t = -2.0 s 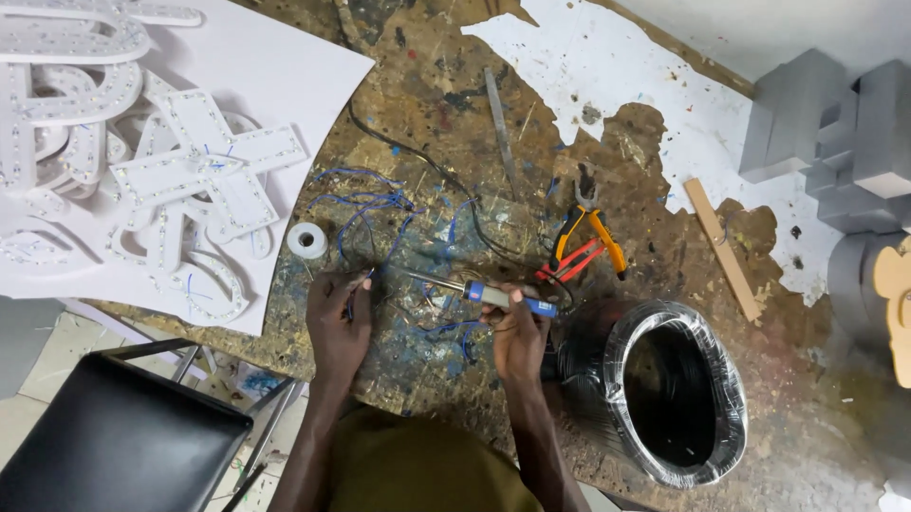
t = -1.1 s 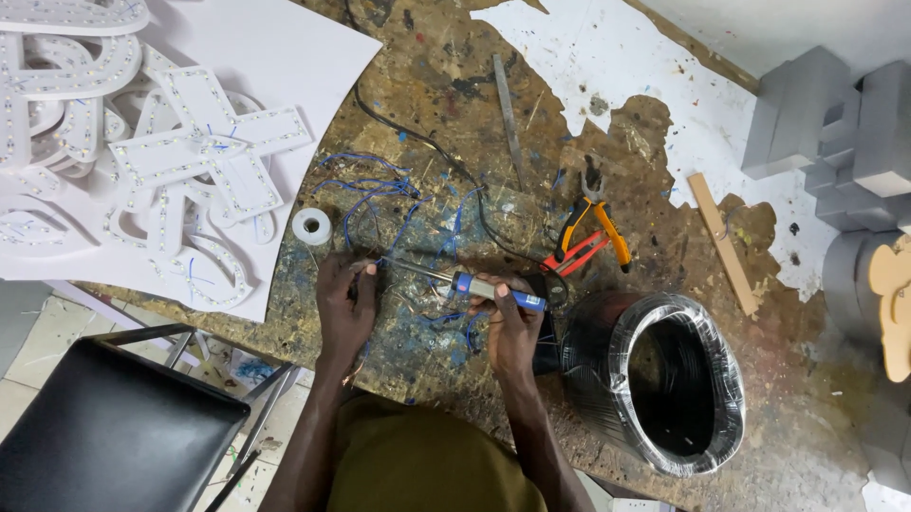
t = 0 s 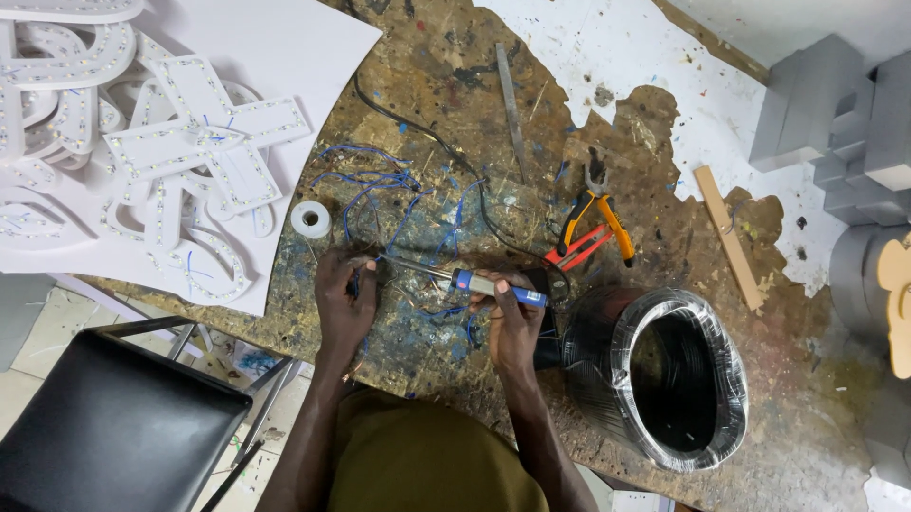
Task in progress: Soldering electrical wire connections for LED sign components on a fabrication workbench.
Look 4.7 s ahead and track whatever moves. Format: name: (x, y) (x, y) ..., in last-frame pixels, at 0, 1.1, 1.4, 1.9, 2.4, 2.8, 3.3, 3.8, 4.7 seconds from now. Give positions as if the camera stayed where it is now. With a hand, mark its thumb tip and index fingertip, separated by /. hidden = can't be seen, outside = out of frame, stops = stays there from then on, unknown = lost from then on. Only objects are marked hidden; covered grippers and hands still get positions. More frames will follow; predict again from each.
blue and grey soldering iron: (470, 282) (528, 270) (552, 267) (554, 262) (564, 261) (538, 262) (485, 277) (469, 281) (469, 282)
long blue wire: hidden hidden hidden (468, 183) (449, 142) (359, 249) (358, 269) (366, 267) (368, 270)
left hand: (368, 257)/(373, 262) (378, 170)/(374, 168) (441, 165)/(438, 168) (472, 176)/(468, 183) (450, 119)/(444, 118) (356, 214)/(351, 209) (354, 267)/(357, 264) (368, 265)/(371, 263) (371, 268)/(371, 269)
right hand: (502, 283)/(496, 277) (563, 277)/(548, 271) (581, 279)/(569, 271) (584, 273)/(571, 263) (594, 276)/(582, 268) (570, 271)/(556, 263) (519, 277)/(507, 268) (502, 282)/(499, 273) (502, 283)/(492, 278)

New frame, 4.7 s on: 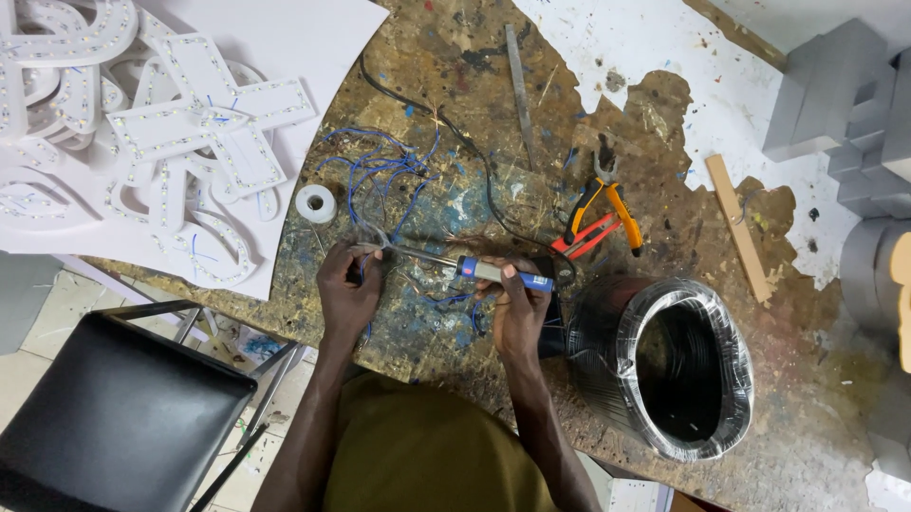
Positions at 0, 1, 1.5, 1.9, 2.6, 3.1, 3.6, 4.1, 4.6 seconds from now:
blue and grey soldering iron: (474, 267) (507, 259) (524, 257) (519, 257) (474, 266) (470, 267) stops
short blue wire: hidden hidden (401, 163) (389, 160) (372, 249) stops
left hand: (375, 251)/(375, 252) (375, 205)/(379, 197) (377, 196)/(388, 183) (376, 158)/(385, 155) (364, 252)/(369, 255) stops
right hand: (507, 268)/(497, 264) (541, 262)/(531, 255) (557, 264)/(544, 255) (553, 262)/(540, 253) (506, 267)/(499, 261) (503, 270)/(492, 265) stops

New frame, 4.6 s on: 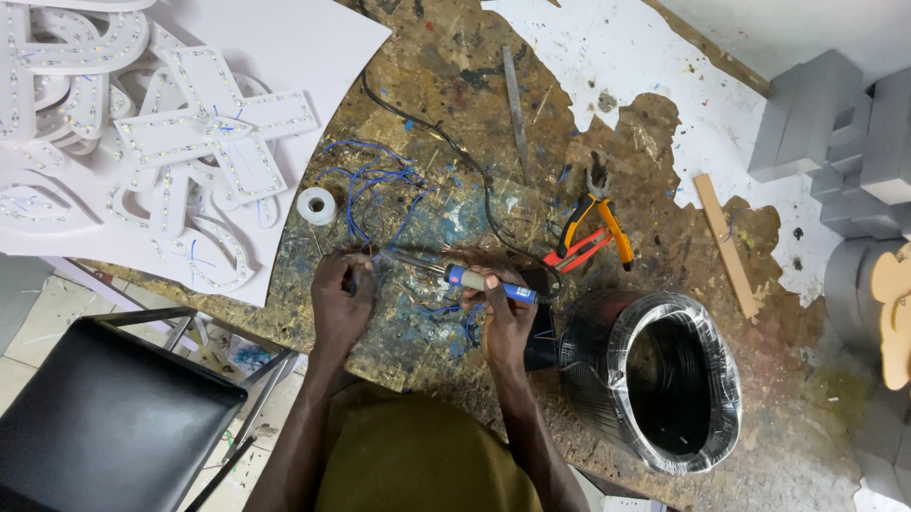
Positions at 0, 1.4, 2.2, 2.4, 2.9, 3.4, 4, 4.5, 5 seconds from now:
blue and grey soldering iron: (461, 276) (531, 270) (585, 228) (577, 223) (529, 256) (495, 270) (477, 268) stops
thin brown wire: hidden hidden (517, 211) (524, 213) (396, 242) (381, 250) stops
left hand: (364, 259)/(369, 259) (399, 248)/(408, 238) (519, 214)/(514, 216) (537, 218)/(528, 226) (384, 247)/(393, 235) (371, 254)/(378, 252) stops
right hand: (492, 281)/(485, 275) (563, 280)/(549, 271) (618, 253)/(603, 235) (613, 247)/(598, 230) (570, 266)/(554, 255) (531, 274)/(517, 264) (511, 274)/(500, 267) stops

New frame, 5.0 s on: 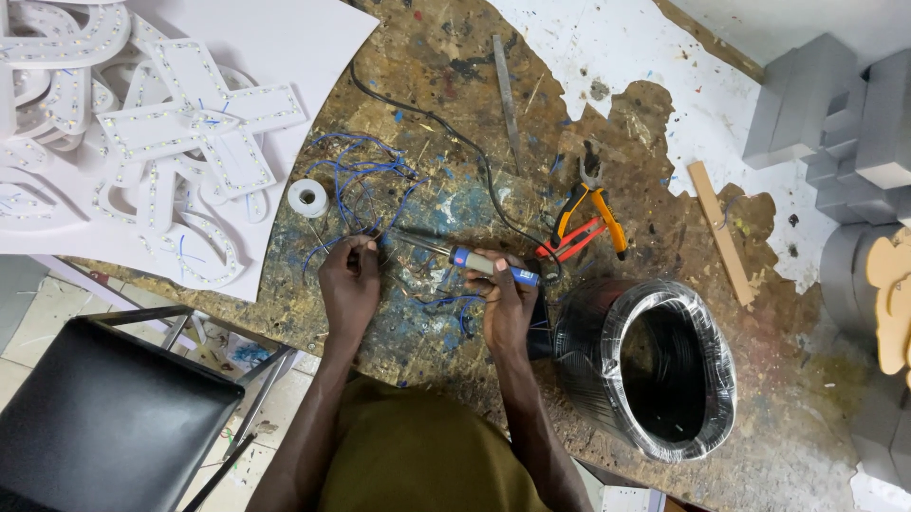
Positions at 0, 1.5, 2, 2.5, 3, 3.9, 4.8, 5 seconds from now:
blue and grey soldering iron: (465, 257) (468, 258) (469, 259) (476, 257) (492, 258) (548, 254) (475, 257) (470, 258)
thin brown wire: (373, 239) (376, 240) (376, 240) (379, 241) (366, 221) hidden hidden hidden
thin brown wire: hidden hidden hidden hidden hidden (479, 236) (380, 238) (382, 238)
left hand: (366, 245)/(371, 240) (368, 245)/(372, 239) (369, 244)/(373, 236) (373, 246)/(378, 239) (358, 224)/(364, 224) (486, 251)/(478, 244) (369, 242)/(373, 239) (370, 242)/(374, 237)
right hand: (501, 262)/(489, 256) (500, 263)/(490, 256) (502, 262)/(493, 257) (510, 263)/(501, 257) (528, 265)/(515, 255) (580, 267)/(566, 257) (507, 262)/(500, 249) (503, 264)/(494, 256)

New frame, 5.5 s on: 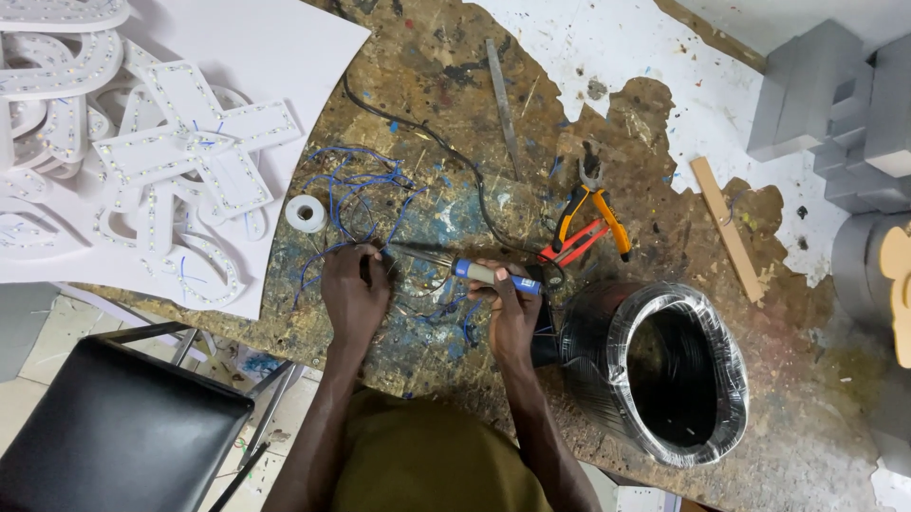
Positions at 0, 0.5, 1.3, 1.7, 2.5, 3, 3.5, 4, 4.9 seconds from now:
blue and grey soldering iron: (470, 270) (470, 269) (471, 272) (472, 272) (502, 268) (675, 172) (572, 232) (559, 236) (566, 240)
thin brown wire: (382, 252) (383, 252) (385, 254) (385, 253) (368, 232) hidden hidden hidden hidden
left hand: (371, 255)/(373, 251) (373, 254)/(377, 251) (376, 258)/(378, 255) (380, 258)/(381, 259) (358, 232)/(360, 230) (397, 271)/(393, 267) (402, 263)/(408, 262) (401, 252)/(411, 248) (454, 260)/(464, 241)
right hand: (500, 273)/(489, 265) (500, 274)/(489, 267) (502, 276)/(491, 268) (502, 275)/(491, 268) (539, 272)/(523, 264) (705, 203)/(702, 206) (611, 250)/(600, 245) (599, 255)/(596, 252) (610, 260)/(597, 253)

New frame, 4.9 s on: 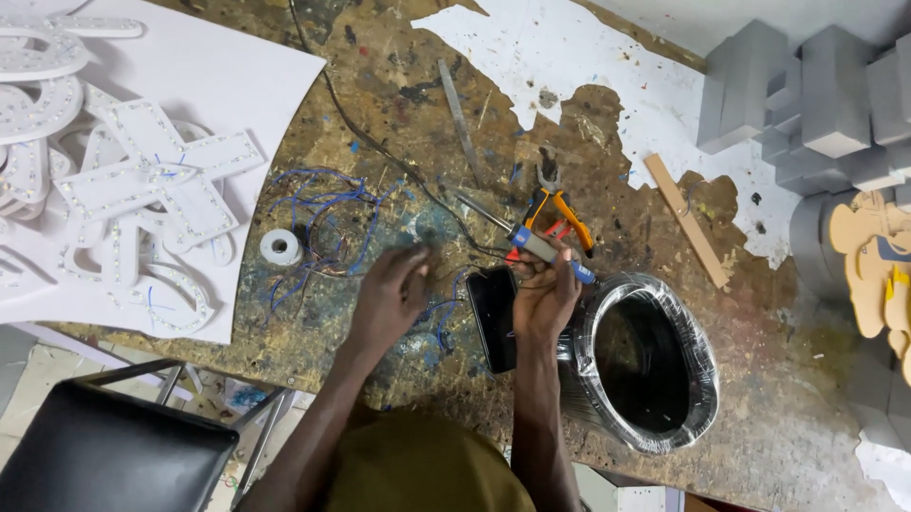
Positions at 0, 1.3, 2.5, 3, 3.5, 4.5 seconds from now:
blue and grey soldering iron: (525, 239) (453, 257) (449, 256) (449, 258) (449, 259) (491, 258)
thin dark wire: (430, 273) (357, 241) (359, 240) (361, 242) (361, 243) hidden
left hand: (420, 267)/(428, 249) (352, 241)/(355, 248) (352, 241)/(359, 240) (354, 244)/(360, 242) (354, 245)/(360, 244) (303, 245)/(294, 227)
right hand: (568, 254)/(555, 249) (489, 262)/(480, 257) (485, 264)/(476, 254) (485, 263)/(474, 256) (484, 264)/(473, 256) (530, 264)/(515, 257)

